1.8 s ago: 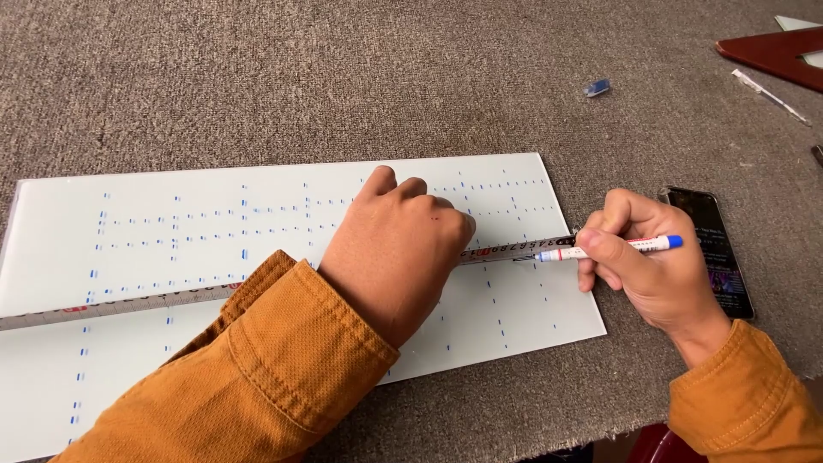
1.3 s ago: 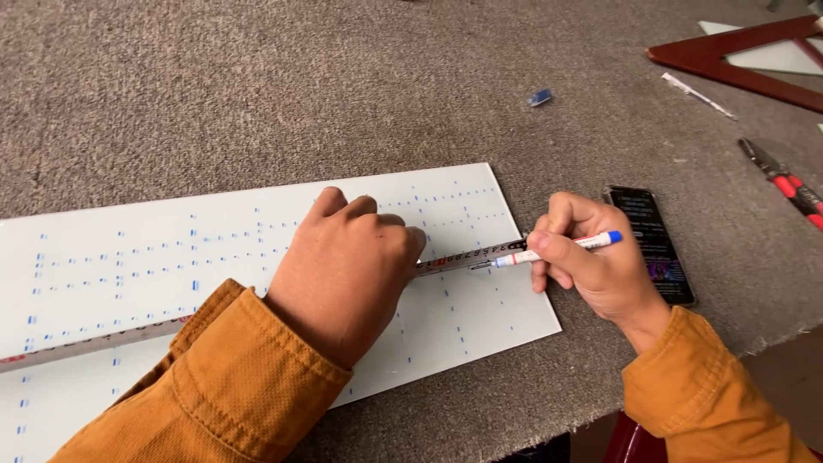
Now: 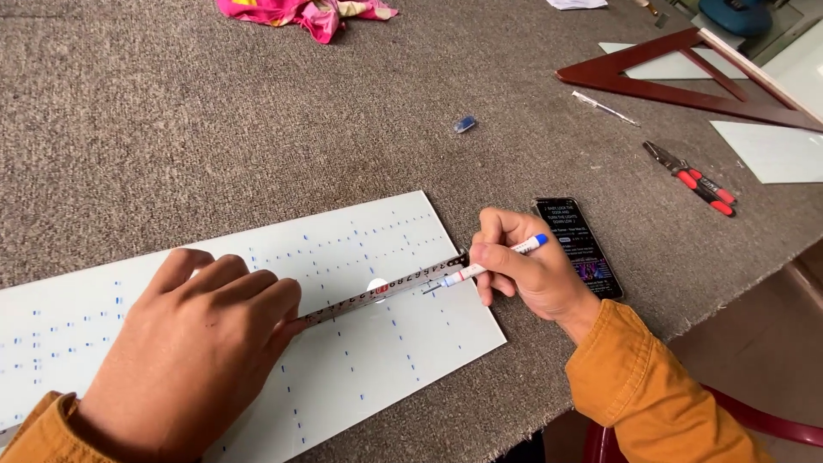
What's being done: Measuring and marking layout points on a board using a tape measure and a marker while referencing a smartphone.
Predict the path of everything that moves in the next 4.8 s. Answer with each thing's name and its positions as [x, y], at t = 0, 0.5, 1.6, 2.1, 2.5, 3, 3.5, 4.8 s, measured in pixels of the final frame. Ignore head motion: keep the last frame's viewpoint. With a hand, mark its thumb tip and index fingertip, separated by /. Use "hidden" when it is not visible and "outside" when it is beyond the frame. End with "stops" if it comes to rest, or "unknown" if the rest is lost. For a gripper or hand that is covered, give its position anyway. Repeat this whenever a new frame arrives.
white marker with blue end: [489, 264] [486, 262] [491, 263] [477, 273] [473, 275] [473, 275] [474, 274] [480, 263]
right hand: [470, 253]/[500, 261] [473, 248]/[500, 258] [475, 253]/[500, 264] [459, 269]/[483, 274] [453, 271]/[477, 278] [452, 271]/[475, 277] [455, 268]/[479, 275] [464, 253]/[488, 261]

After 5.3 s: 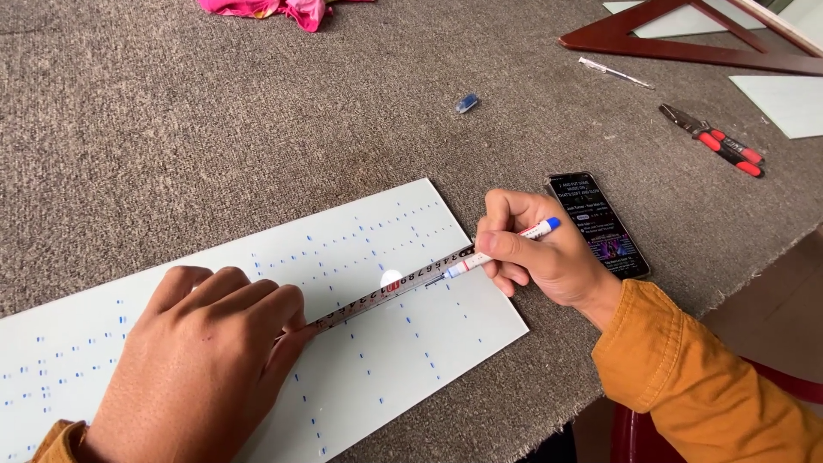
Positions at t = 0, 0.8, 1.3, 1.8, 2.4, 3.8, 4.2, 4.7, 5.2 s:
white marker with blue end: [495, 252] [499, 250] [492, 259] [485, 269] [482, 270] [486, 265] stops
right hand: [478, 241]/[505, 248] [479, 240]/[502, 249] [472, 255]/[490, 261] [464, 269]/[486, 272] [458, 275]/[486, 278] [466, 261]/[491, 265] [467, 259]/[492, 263] [468, 259]/[490, 263] [469, 251]/[493, 256]

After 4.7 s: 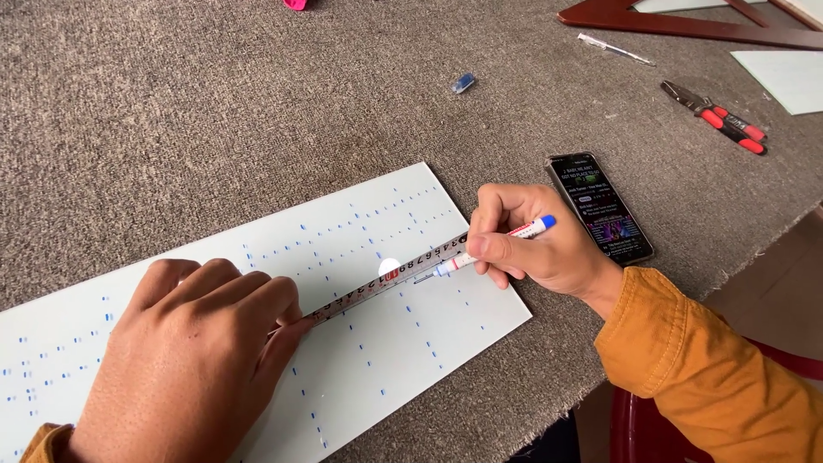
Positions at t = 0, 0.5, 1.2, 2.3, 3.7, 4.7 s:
white marker with blue end: [486, 251] [487, 247] [473, 256] [462, 259] [457, 264] [516, 215]
left hand: [301, 319]/[274, 333] [303, 321]/[271, 331] [310, 309]/[275, 328] [305, 306]/[271, 333] [304, 317]/[272, 329] [311, 319]/[287, 323]
right hand: [468, 245]/[490, 249] [469, 238]/[493, 242] [450, 251]/[479, 256] [442, 258]/[465, 259] [442, 258]/[468, 260] [498, 208]/[498, 122]

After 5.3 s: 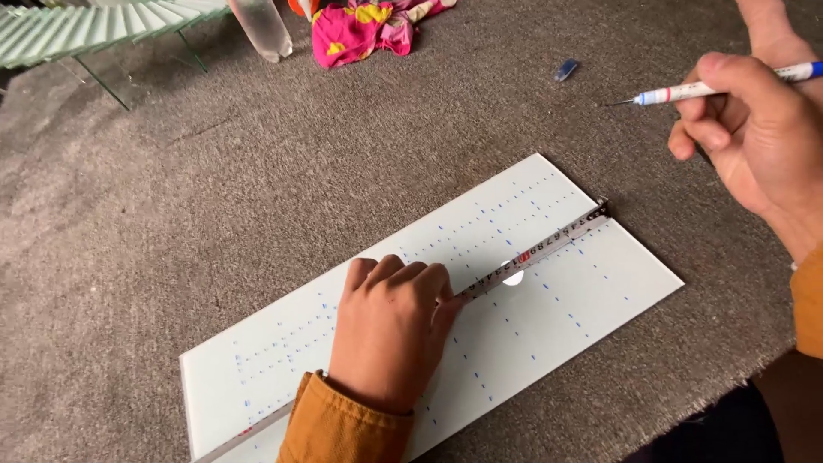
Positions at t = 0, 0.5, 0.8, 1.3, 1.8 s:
white marker with blue end: [720, 86] [592, 218] [591, 227] [587, 229] [584, 230]
left hand: [458, 303]/[437, 310] [465, 290]/[439, 299] [460, 287]/[435, 302] stops
right hand: [702, 70]/outside [573, 220]/[595, 217] [569, 231]/[602, 228] [564, 235]/[594, 232] [566, 236]/[594, 231]

